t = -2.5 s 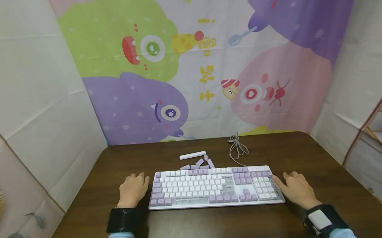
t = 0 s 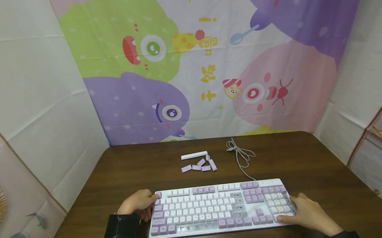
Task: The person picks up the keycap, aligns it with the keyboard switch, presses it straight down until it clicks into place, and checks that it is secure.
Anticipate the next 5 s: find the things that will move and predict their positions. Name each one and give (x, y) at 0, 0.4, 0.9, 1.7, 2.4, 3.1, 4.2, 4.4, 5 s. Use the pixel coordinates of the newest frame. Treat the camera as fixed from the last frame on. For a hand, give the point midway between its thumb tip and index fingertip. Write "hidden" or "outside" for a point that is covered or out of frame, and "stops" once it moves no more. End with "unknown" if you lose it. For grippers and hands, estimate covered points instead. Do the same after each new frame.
white spacebar keycap: (195, 155) (195, 155) (195, 155) (195, 155) (195, 155) (195, 153) (188, 160) (187, 162) (185, 167)
left hand: (156, 198) (156, 199) (156, 198) (153, 186) (174, 154) (182, 156) (176, 162) (174, 165) (171, 170)

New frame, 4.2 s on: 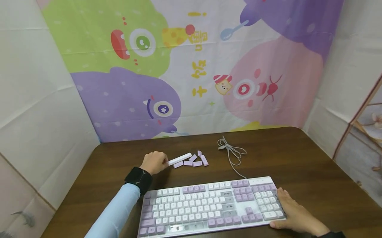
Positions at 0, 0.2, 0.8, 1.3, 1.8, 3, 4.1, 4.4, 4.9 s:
white spacebar keycap: (179, 159) (177, 161) (176, 167) (179, 174) (182, 190) (182, 223) stops
left hand: (167, 162) (165, 164) (162, 170) (164, 176) (166, 190) (169, 220) (168, 221) (171, 219) (173, 220)
right hand: (268, 202) (268, 202) (268, 202) (268, 201) (262, 203) (198, 235) stops

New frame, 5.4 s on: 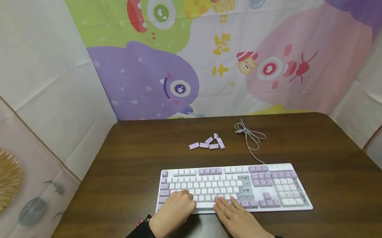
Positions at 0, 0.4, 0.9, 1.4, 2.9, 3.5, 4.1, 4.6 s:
long purple Shift keycap: (221, 143) (221, 143) (221, 143) (221, 143) (220, 145) (220, 147) (223, 158) (225, 158)
left hand: (186, 204) (186, 206) (186, 205) (171, 200) (168, 203) stops
right hand: (213, 218) (211, 216) (210, 216) (211, 216) (214, 146) (218, 150) (221, 154) (224, 154)

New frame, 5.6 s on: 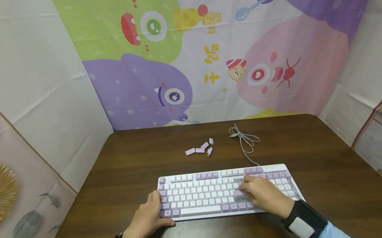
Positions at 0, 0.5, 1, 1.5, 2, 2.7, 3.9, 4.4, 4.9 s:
left hand: (167, 208) (167, 208) (203, 203) (232, 200) (232, 201) (232, 199) (235, 202) (235, 204) (235, 205)
right hand: (238, 188) (240, 191) (244, 194) (244, 195) (243, 194) (241, 192) (243, 199) (242, 202) (242, 204)

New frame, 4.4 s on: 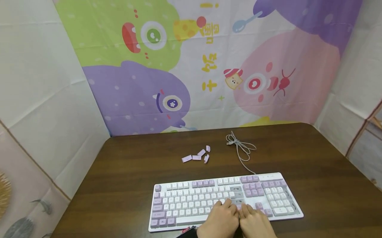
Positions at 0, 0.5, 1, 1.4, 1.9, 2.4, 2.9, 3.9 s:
left hand: (231, 212) (231, 214) (214, 212) (162, 209) (158, 217) stops
right hand: (238, 211) (238, 212) (239, 212) (238, 213) (234, 206) (215, 175) (186, 161) (190, 168)

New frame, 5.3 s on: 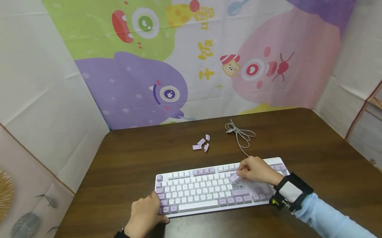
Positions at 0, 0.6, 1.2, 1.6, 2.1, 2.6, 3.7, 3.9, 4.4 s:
purple Enter keycap: (235, 177) (240, 184) (240, 184) (238, 185) stops
left hand: (161, 208) (204, 180) (231, 186) (230, 194) (230, 197) (230, 201) (162, 199) (158, 206) (159, 207)
right hand: (233, 171) (239, 181) (238, 179) (239, 189) (238, 191) (236, 192) (240, 185) (237, 183) (215, 155)

